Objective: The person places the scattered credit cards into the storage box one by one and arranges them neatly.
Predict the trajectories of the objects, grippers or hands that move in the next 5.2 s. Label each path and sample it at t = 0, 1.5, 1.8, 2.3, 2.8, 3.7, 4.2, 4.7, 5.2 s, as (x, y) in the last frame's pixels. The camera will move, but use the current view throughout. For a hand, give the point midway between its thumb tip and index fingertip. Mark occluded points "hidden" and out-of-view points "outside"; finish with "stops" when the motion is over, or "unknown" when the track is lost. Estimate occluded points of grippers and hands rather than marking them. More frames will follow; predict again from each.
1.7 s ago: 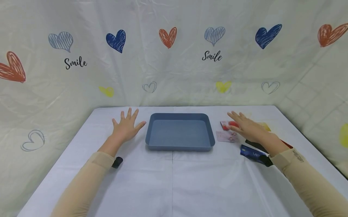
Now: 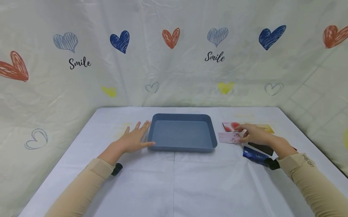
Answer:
pale pink patterned card: (230, 137) (229, 137) (230, 137) (230, 132) (228, 127) (216, 123) (207, 123) (197, 123) (190, 121)
right hand: (240, 137) (239, 139) (239, 139) (241, 135) (238, 129) (226, 125) (217, 125) (208, 124) (201, 123)

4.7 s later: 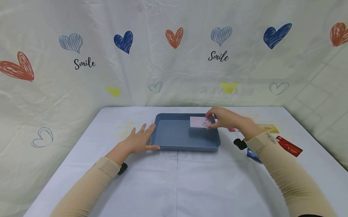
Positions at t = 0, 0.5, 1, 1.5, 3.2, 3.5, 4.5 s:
pale pink patterned card: (201, 122) (193, 121) (186, 122) (177, 124) (168, 125) stops
right hand: (212, 124) (204, 123) (196, 124) (188, 126) (177, 125) stops

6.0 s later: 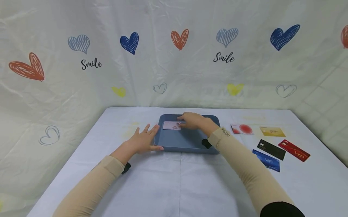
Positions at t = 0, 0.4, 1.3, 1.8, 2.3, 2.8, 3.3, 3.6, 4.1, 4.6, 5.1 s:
right hand: (183, 123) (185, 121) (201, 117) (217, 116) (233, 115) (241, 120) (248, 124) (252, 126) (253, 130) stops

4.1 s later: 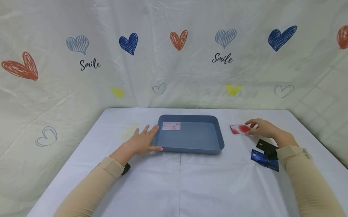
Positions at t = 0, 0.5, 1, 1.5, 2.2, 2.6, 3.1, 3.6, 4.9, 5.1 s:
white card with red circles: (241, 129) (241, 129) (241, 129) (241, 128) (240, 127) (240, 126) (240, 125) (241, 121) (226, 120) (220, 121)
right hand: (252, 130) (253, 130) (252, 130) (252, 130) (251, 130) (251, 130) (251, 128) (253, 125) (236, 124) (231, 125)

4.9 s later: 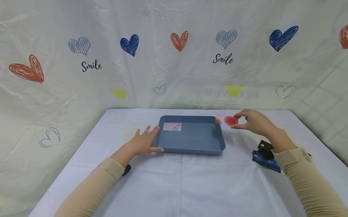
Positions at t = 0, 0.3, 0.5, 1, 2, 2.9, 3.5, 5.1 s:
white card with red circles: (227, 121) (221, 122) (216, 123) (205, 126) (188, 130) (178, 131) (173, 134) (171, 136)
right hand: (237, 125) (232, 126) (227, 127) (216, 130) (199, 133) (188, 134) (182, 137) (181, 139)

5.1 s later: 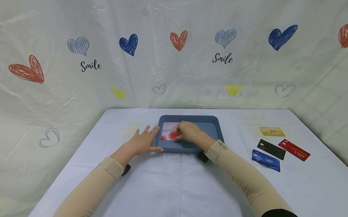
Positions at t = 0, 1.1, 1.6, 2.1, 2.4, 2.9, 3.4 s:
right hand: (181, 138) (182, 139) (182, 139) (182, 134) (185, 130) (194, 128) (213, 125)

